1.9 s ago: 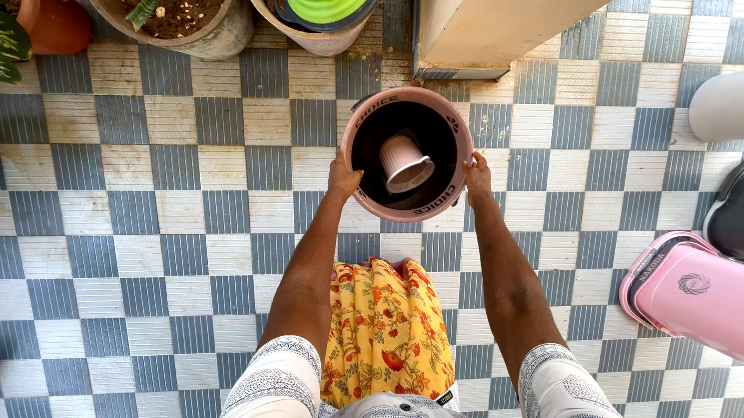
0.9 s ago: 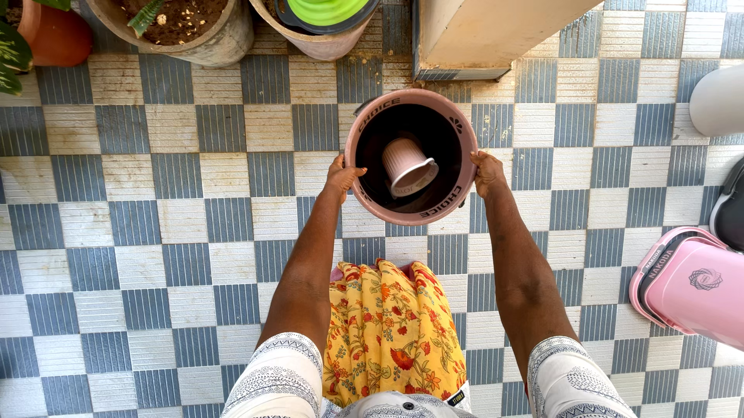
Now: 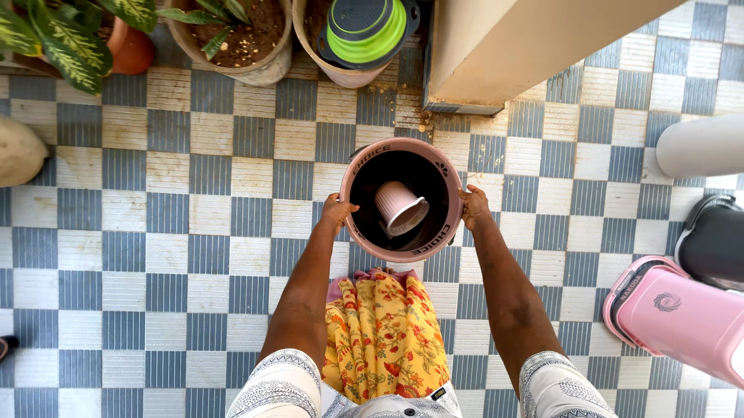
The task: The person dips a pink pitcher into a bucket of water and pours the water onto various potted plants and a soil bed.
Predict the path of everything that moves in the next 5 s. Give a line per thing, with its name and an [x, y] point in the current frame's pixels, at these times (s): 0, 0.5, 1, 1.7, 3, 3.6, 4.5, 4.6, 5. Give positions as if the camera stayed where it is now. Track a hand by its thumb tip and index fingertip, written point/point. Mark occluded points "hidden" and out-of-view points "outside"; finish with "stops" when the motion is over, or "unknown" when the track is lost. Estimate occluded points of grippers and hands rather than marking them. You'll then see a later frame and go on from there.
pink bucket: [401, 200] [352, 209] [273, 192] [241, 170] [265, 159] [266, 117] stops
pink pitcher with white rim: [400, 208] [368, 208] [311, 194] [282, 175] [293, 159] [290, 131] [302, 120] [301, 121] [309, 139]
left hand: [356, 208]/[337, 195] [318, 212]/[289, 193] [258, 195]/[252, 186] [233, 200]/[217, 190] [251, 198]/[236, 191] [274, 159]/[268, 126] [284, 153]/[275, 126] stops
right hand: [457, 186]/[467, 182] [432, 179]/[445, 171] [378, 154]/[390, 146] [337, 153]/[347, 148] [347, 160]/[356, 155] [318, 165]/[328, 158] [307, 147]/[309, 147] [313, 145]/[316, 146] [342, 144]/[341, 141]

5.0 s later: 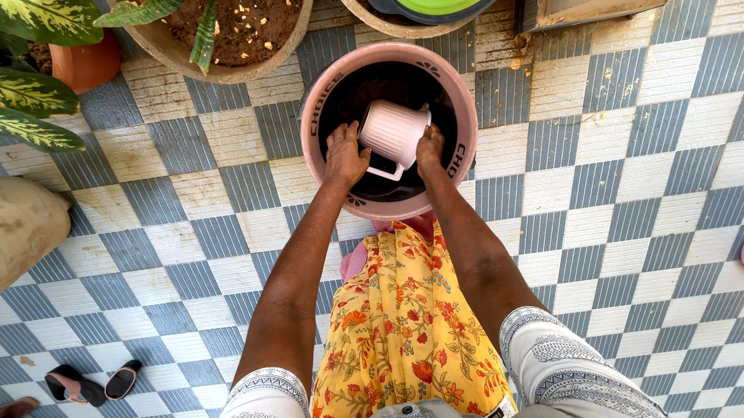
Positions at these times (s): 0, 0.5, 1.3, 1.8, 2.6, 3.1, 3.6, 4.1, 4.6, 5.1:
pink pitcher with white rim: [394, 131] [370, 130] [348, 123] [338, 112] [343, 118] [342, 121] [339, 119] [344, 155] [341, 246] [346, 299]
left hand: [367, 154]/[353, 122] [346, 127]/[325, 122] [339, 131]/[316, 110] [326, 112]/[314, 99] [329, 109]/[325, 104] [328, 114]/[324, 110] [328, 119]/[324, 110] [332, 165]/[321, 146] [319, 233]/[304, 204] [300, 272]/[285, 230]
right hand: [427, 126]/[422, 122] [378, 122]/[367, 110] [378, 152]/[375, 123] [368, 133]/[371, 118] [366, 130]/[377, 112] [365, 132]/[376, 113] [368, 140]/[377, 124] [383, 179]/[386, 163] [384, 259]/[388, 224] [393, 256]/[418, 209]

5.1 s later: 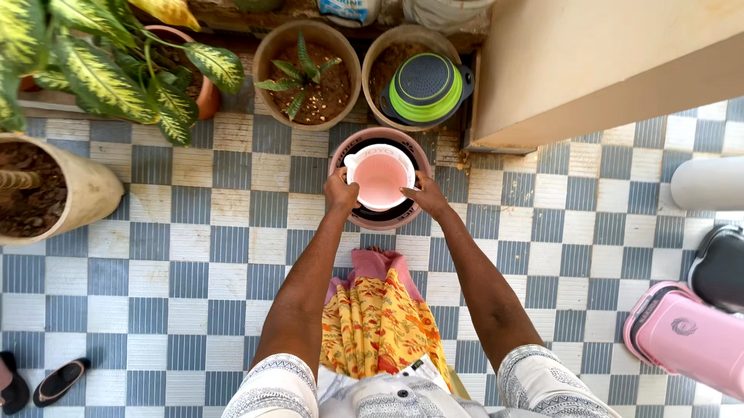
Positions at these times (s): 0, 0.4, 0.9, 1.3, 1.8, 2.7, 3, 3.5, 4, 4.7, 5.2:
pink pitcher with white rim: [380, 176] [374, 149] [371, 89] [374, 45] outside outside outside outside outside outside outside
left hand: [354, 185]/[347, 168] [346, 158]/[341, 139] [336, 98]/[332, 75] [337, 60]/[325, 32] outside outside outside outside outside outside outside
right hand: [399, 189]/[410, 172] [397, 162]/[405, 144] [398, 102]/[403, 87] [406, 58]/[410, 41] outside outside outside outside outside outside outside

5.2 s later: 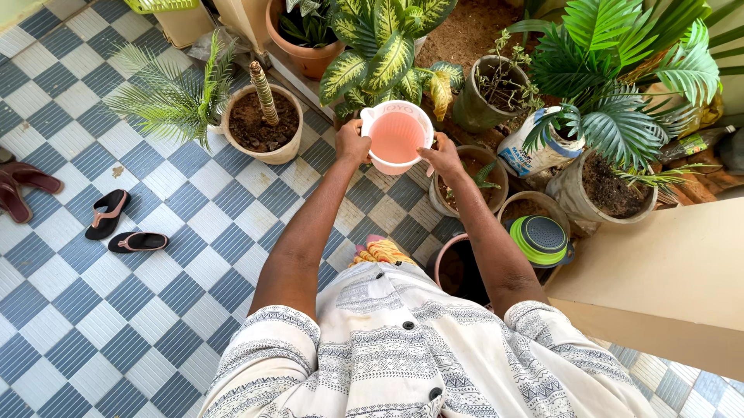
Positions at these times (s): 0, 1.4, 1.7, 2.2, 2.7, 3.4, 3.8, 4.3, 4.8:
pink pitcher with white rim: [396, 136] [392, 76] [386, 69] [380, 59] [379, 35] [369, 16] [352, 13] [334, 4] outside
left hand: [365, 141]/[365, 123] [389, 93]/[371, 97] [381, 92]/[362, 82] [367, 79]/[352, 65] [362, 52]/[351, 52] [361, 41]/[350, 47] [343, 36]/[331, 37] [318, 15]/[309, 17] [306, 4]/[297, 6]
right hand: [418, 148]/[426, 136] [410, 97]/[423, 85] [400, 92]/[416, 82] [407, 56]/[413, 62] [405, 43]/[407, 49] [389, 32]/[393, 41] [369, 23]/[377, 36] [368, 2]/[370, 11] outside

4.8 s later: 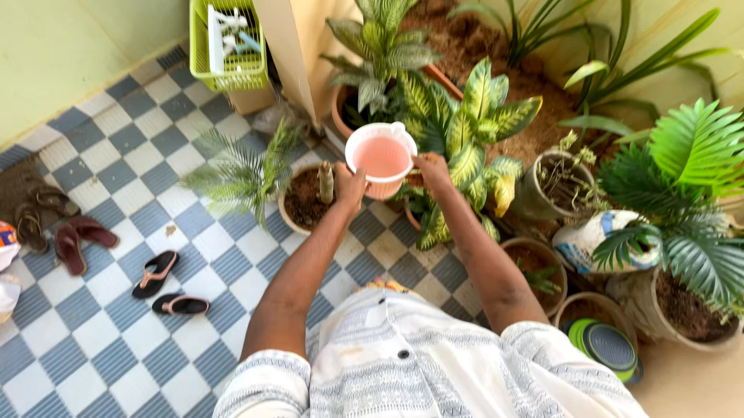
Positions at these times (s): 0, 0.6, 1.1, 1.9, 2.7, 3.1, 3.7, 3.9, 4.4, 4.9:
pink pitcher with white rim: [381, 158] [375, 159] [367, 136] [356, 68] [349, 41] [345, 33] [341, 30] [340, 25] [338, 16] [339, 10]
left hand: [364, 170]/[354, 167] [357, 164]/[348, 165] [345, 141]/[336, 141] [337, 70]/[327, 72] [331, 40]/[320, 43] [329, 27]/[317, 29] [328, 14]/[315, 16] [329, 6]/[320, 11] outside outside
right hand: [414, 156]/[412, 161] [411, 154]/[406, 161] [402, 128]/[397, 137] [389, 59]/[385, 70] [381, 50]/[377, 42] [367, 49]/[376, 29] [358, 40]/[362, 37] [357, 35]/[362, 34] [359, 23]/[362, 24] [361, 16]/[362, 19]

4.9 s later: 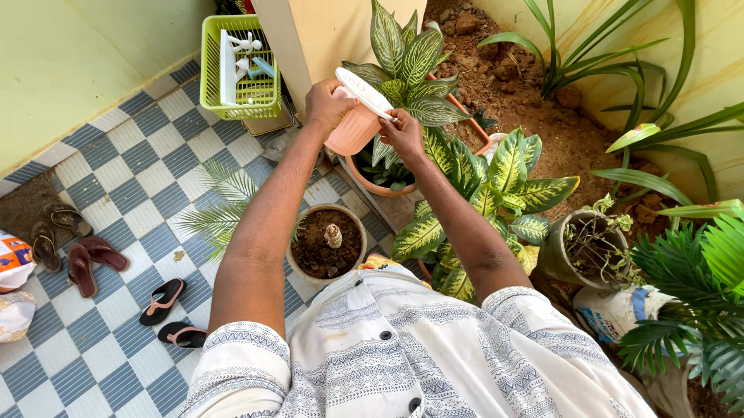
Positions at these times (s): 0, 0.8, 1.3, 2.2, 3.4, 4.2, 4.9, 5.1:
pink pitcher with white rim: [358, 114] [361, 107] [365, 101] [375, 99] [377, 88] [375, 83] stops
left hand: [355, 103]/[345, 89] [363, 92]/[355, 80] [368, 86]/[360, 75] [375, 77]/[368, 69] [383, 64]/[372, 55] [381, 59]/[371, 50] stops
right hand: [381, 118]/[383, 117] [386, 109]/[387, 109] [389, 105]/[390, 104] [364, 122]/[365, 115] [365, 110]/[363, 107] [363, 108]/[362, 105] stops

